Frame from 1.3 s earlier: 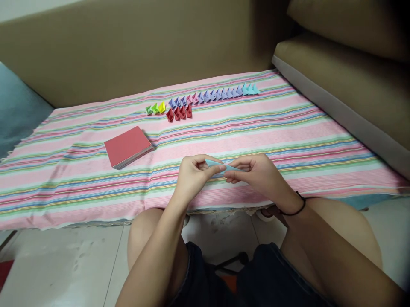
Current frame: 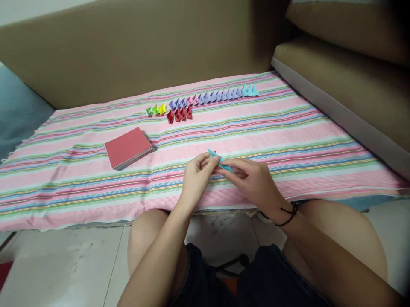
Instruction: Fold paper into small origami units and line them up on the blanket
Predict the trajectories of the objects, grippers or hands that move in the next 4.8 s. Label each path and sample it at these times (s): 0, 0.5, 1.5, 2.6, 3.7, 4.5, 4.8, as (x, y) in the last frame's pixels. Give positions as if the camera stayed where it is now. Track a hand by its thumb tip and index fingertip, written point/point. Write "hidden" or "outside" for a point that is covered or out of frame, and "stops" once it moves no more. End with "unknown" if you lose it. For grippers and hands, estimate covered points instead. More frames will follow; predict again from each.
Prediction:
light blue origami boat: (219, 161) (224, 164) (225, 168) (226, 168) (227, 169) (223, 167) (222, 169)
left hand: (222, 158)/(222, 159) (223, 165)/(233, 154) (223, 170)/(231, 154) (223, 168)/(231, 155) (227, 176)/(234, 156) (224, 170)/(224, 157) (223, 173)/(223, 156)
right hand: (223, 170)/(220, 167) (230, 166)/(226, 168) (229, 170)/(225, 172) (228, 174)/(230, 177) (234, 170)/(233, 175) (230, 166)/(230, 156) (229, 166)/(226, 157)

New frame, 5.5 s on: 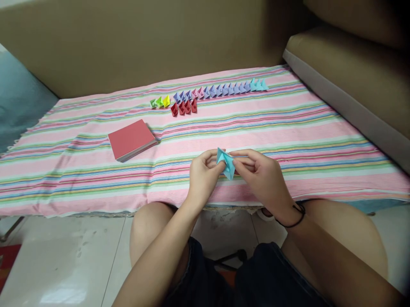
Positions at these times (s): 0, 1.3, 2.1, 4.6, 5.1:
light blue origami boat: (226, 163) (223, 167) (225, 161) (222, 123) (223, 125)
left hand: (227, 163)/(228, 152) (234, 169)/(227, 169) (230, 165)/(230, 167) (224, 119)/(219, 131) (223, 122)/(220, 127)
right hand: (234, 162)/(229, 157) (230, 166)/(225, 161) (232, 167)/(236, 165) unknown

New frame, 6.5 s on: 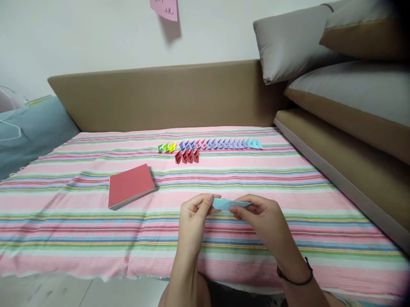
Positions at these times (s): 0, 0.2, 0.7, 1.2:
light blue origami boat: (228, 205) (228, 206) (221, 198) (216, 198)
left hand: (216, 193)/(221, 195) (214, 193)/(218, 197) (213, 193)/(213, 197) (212, 191)/(214, 190)
right hand: (230, 206)/(233, 208) (228, 208)/(230, 208) (231, 207)/(227, 192) (233, 212)/(227, 209)

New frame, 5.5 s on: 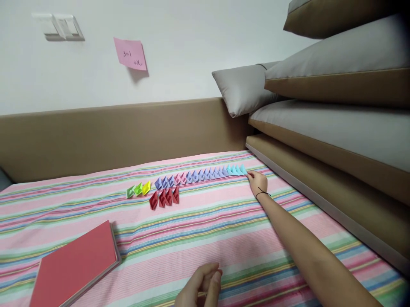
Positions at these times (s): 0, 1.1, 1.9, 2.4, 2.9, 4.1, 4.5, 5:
lavender origami boat: (195, 177) (195, 177) (195, 177) (195, 177) (195, 179) (171, 195) (172, 199) (177, 203)

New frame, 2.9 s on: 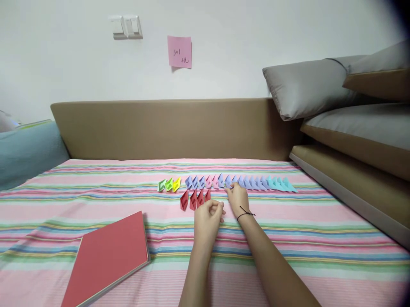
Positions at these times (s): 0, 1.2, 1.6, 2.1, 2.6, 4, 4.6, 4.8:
lavender origami boat: (229, 182) (209, 196) (210, 200) (215, 206) (216, 205) (229, 186) (230, 183) (231, 183)
left hand: (224, 202)/(225, 209) (218, 199)/(216, 199) (219, 202)/(216, 202) (217, 202)/(217, 204) (210, 196)/(213, 202) (226, 186)/(229, 186) stops
right hand: (226, 187)/(227, 186) (218, 206)/(216, 197) (217, 209)/(220, 210) (219, 211)/(220, 212) (222, 206)/(220, 205) (234, 190)/(233, 191) (234, 187)/(233, 188) (237, 186)/(239, 187)

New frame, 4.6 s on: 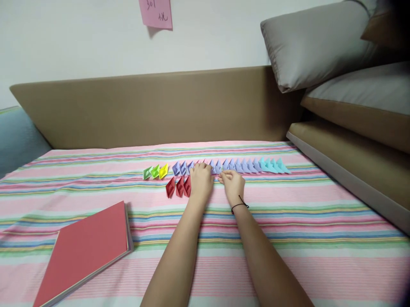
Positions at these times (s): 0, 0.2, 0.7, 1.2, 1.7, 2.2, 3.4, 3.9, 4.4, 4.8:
red paper sheet: (86, 248) (86, 248) (86, 248) (86, 248) (86, 248) (86, 248) (91, 245) (47, 282) hidden hidden
left hand: (211, 174)/(213, 170) (214, 174)/(215, 171) (212, 172)/(214, 171) (215, 175)/(216, 171) (216, 172)/(216, 173) (216, 172)/(217, 173) (95, 275)/(97, 264) (42, 300)/(57, 276) unknown
right hand: (221, 172)/(221, 173) (225, 172)/(227, 172) (229, 170)/(229, 168) (229, 169)/(227, 173) (227, 170)/(227, 173) (228, 170)/(227, 174) (215, 203)/(211, 196) (237, 287)/(230, 264) unknown

